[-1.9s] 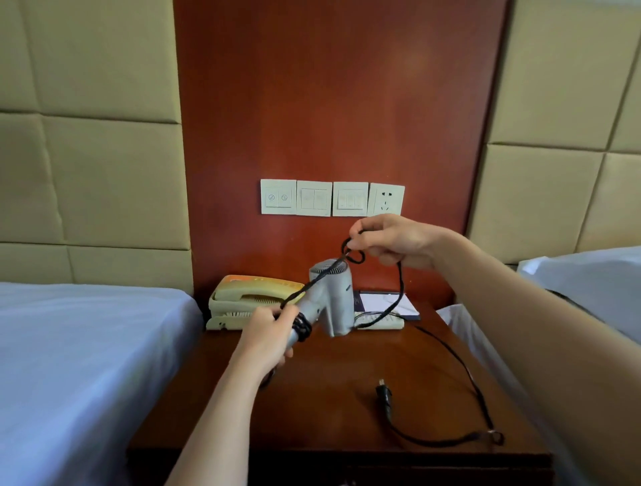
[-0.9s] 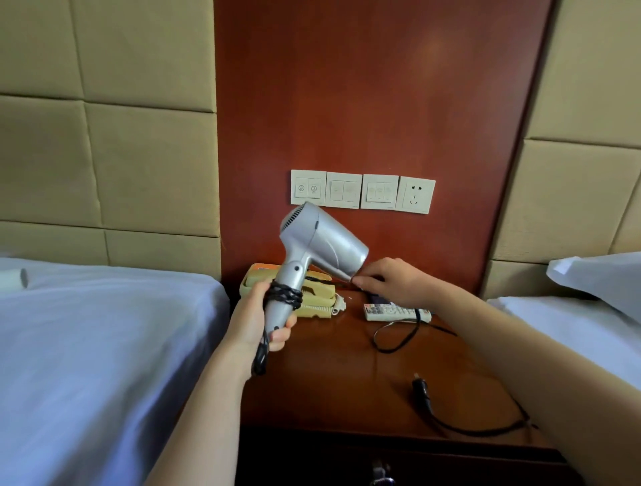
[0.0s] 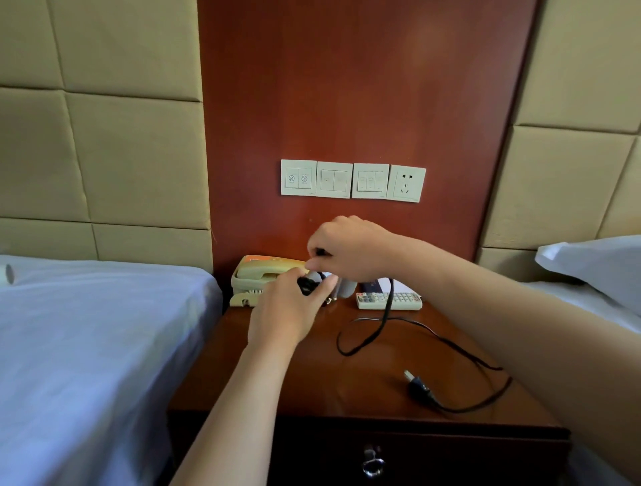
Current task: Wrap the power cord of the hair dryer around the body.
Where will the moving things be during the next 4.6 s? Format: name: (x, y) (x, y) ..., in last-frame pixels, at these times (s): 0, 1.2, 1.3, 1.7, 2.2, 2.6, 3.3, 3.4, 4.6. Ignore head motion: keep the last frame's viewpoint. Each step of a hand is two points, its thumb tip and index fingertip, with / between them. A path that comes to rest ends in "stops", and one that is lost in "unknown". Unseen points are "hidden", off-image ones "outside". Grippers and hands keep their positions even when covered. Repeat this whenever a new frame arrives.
silver hair dryer with black cord: (329, 285) (342, 280) (344, 279) (301, 233) (277, 248) (323, 268) (359, 295) (360, 294) (386, 278)
left hand: (335, 270)/(315, 275) (302, 284)/(306, 302) (301, 287)/(314, 295) (277, 268)/(303, 286) (265, 255)/(274, 267) (323, 273)/(307, 275) (330, 269)/(316, 297) (331, 269)/(328, 301) (327, 272)/(345, 307)
right hand: (303, 260)/(327, 269) (379, 182)/(404, 197) (378, 191)/(401, 207) (379, 251)/(413, 260) (345, 264)/(371, 277) (306, 229)/(314, 238) (307, 259)/(322, 268) (306, 262)/(323, 273) (410, 253)/(418, 266)

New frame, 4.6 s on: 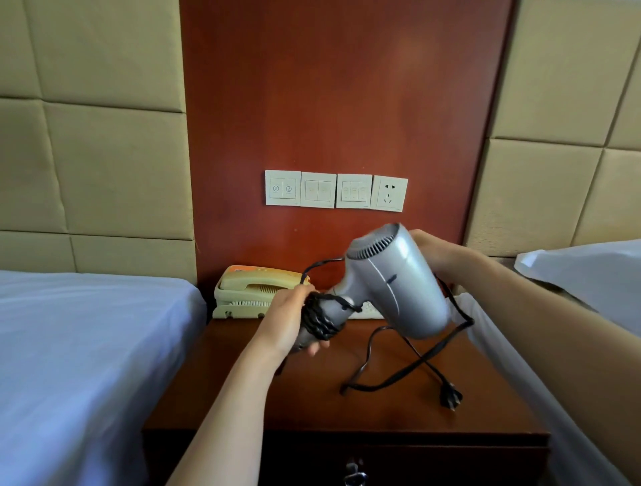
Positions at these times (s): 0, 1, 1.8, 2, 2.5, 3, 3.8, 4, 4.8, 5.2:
silver hair dryer with black cord: (366, 289) (324, 271) (391, 321) (384, 316) (350, 284) (337, 280) (341, 289) (334, 275) (367, 296) (347, 268)
left hand: (308, 284)/(324, 319) (277, 289)/(293, 304) (370, 313)/(355, 316) (370, 314)/(345, 299) (349, 281)/(342, 284) (333, 272)/(337, 274) (336, 283)/(320, 294) (317, 284)/(302, 293) (341, 295)/(337, 308) (318, 278)/(331, 285)
right hand: (390, 263)/(397, 276) (331, 293)/(347, 301) (331, 294)/(361, 284) (328, 292)/(359, 285) (307, 261)/(331, 263) (299, 247)/(324, 254) (325, 268)/(353, 281) (360, 270)/(386, 284) (379, 226)/(411, 237) (404, 290)/(410, 304)

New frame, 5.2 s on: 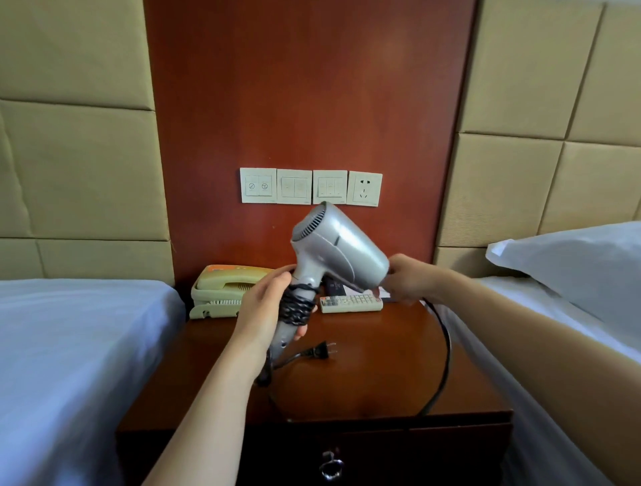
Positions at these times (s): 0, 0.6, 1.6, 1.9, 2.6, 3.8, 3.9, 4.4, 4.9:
silver hair dryer with black cord: (319, 263) (288, 261) (298, 284) (305, 275) (266, 253) (355, 293) (354, 292) (347, 274) (277, 256)
left hand: (289, 274)/(303, 280) (265, 267)/(276, 282) (281, 277)/(282, 290) (288, 275)/(290, 290) (252, 264)/(286, 286) (329, 283)/(333, 295) (321, 279)/(323, 304) (299, 277)/(315, 300) (244, 283)/(279, 297)
right hand: (376, 282)/(380, 296) (321, 283)/(333, 293) (339, 240)/(360, 255) (336, 215)/(370, 226) (346, 272)/(362, 289) (280, 279)/(300, 275) (282, 272)/(309, 270) (377, 241)/(380, 251) (343, 293)/(351, 309)

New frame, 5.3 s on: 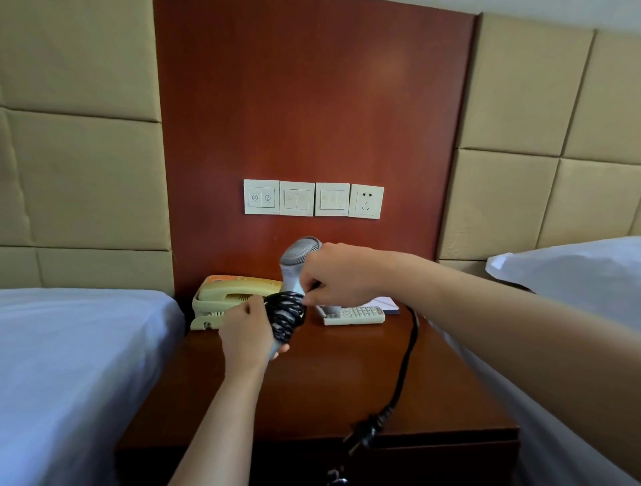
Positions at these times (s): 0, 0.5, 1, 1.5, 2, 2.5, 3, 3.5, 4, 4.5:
silver hair dryer with black cord: (292, 286) (357, 329) (380, 339) (371, 300) (314, 280) (358, 348) (403, 365) (345, 288) (349, 330) (338, 346)
left hand: (256, 304)/(274, 317) (322, 285)/(343, 321) (350, 317)/(349, 334) (329, 295)/(348, 322) (278, 299)/(298, 313) (311, 312)/(321, 335) (358, 322)/(359, 355) (322, 299)/(359, 323) (344, 331)/(345, 351) (317, 348)/(313, 372)
right hand: (301, 294)/(324, 300) (314, 309)/(338, 297) (357, 292)/(359, 299) (413, 296)/(401, 309) (340, 332)/(362, 344) (302, 346)/(315, 323) (366, 303)/(365, 311) (365, 324)/(358, 330) (345, 356)/(356, 350) (342, 371)/(342, 357)

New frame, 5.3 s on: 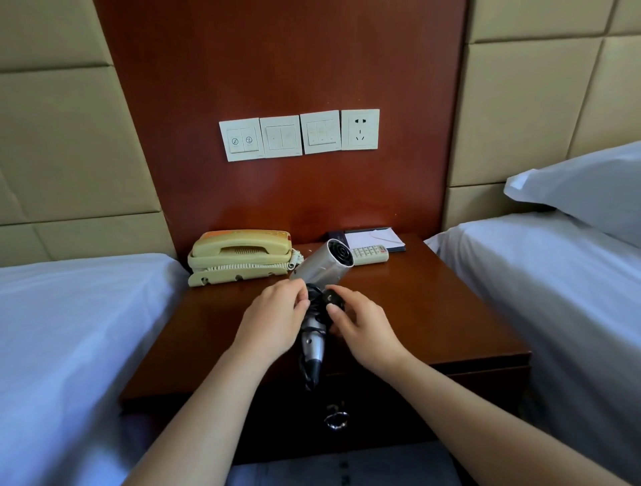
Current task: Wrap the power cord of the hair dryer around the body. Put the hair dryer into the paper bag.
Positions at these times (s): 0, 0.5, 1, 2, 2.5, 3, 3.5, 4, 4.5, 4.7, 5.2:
silver hair dryer with black cord: (319, 293) (302, 294) (309, 298) (323, 297) (317, 298) (310, 298) (312, 297) (367, 293) (388, 282) stops
left hand: (306, 293)/(307, 301) (283, 284)/(289, 301) (288, 296)/(295, 314) (304, 285)/(306, 300) (300, 287)/(298, 298) (296, 297)/(295, 313) (298, 291)/(291, 288) (360, 291)/(369, 287) (380, 279)/(378, 280) (382, 298)/(370, 293) (396, 415)/(406, 423)
right hand: (327, 303)/(321, 285) (314, 298)/(306, 279) (313, 304)/(308, 285) (338, 307)/(342, 311) (331, 294)/(340, 309) (321, 296)/(323, 300) (317, 294)/(332, 293) (382, 288)/(379, 283) (408, 281)/(407, 285) (417, 285)/(421, 269) (414, 405)/(409, 403)

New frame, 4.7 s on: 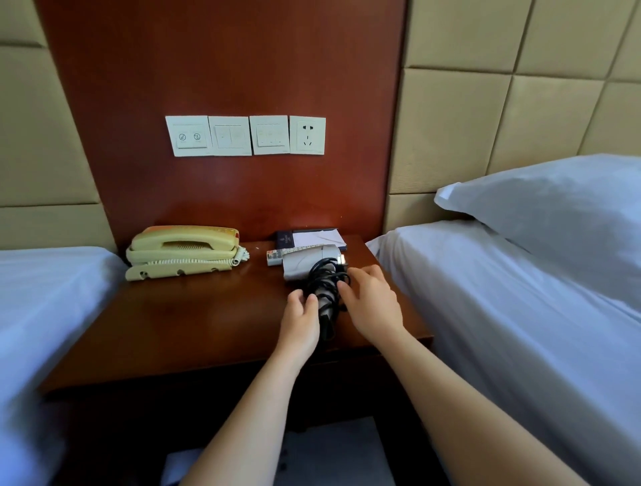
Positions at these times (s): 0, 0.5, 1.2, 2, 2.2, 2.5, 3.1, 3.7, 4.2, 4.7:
white paper bag: (319, 456) (319, 456) (319, 456) (319, 456) (275, 484) (269, 467) outside outside outside (20, 300)
left hand: (311, 290)/(304, 286) (308, 389)/(318, 397) outside outside outside outside (144, 433)/(126, 478) unknown
right hand: (341, 278)/(348, 265) (324, 380)/(323, 380) outside outside outside (299, 478)/(301, 479) (273, 432)/(280, 453) unknown

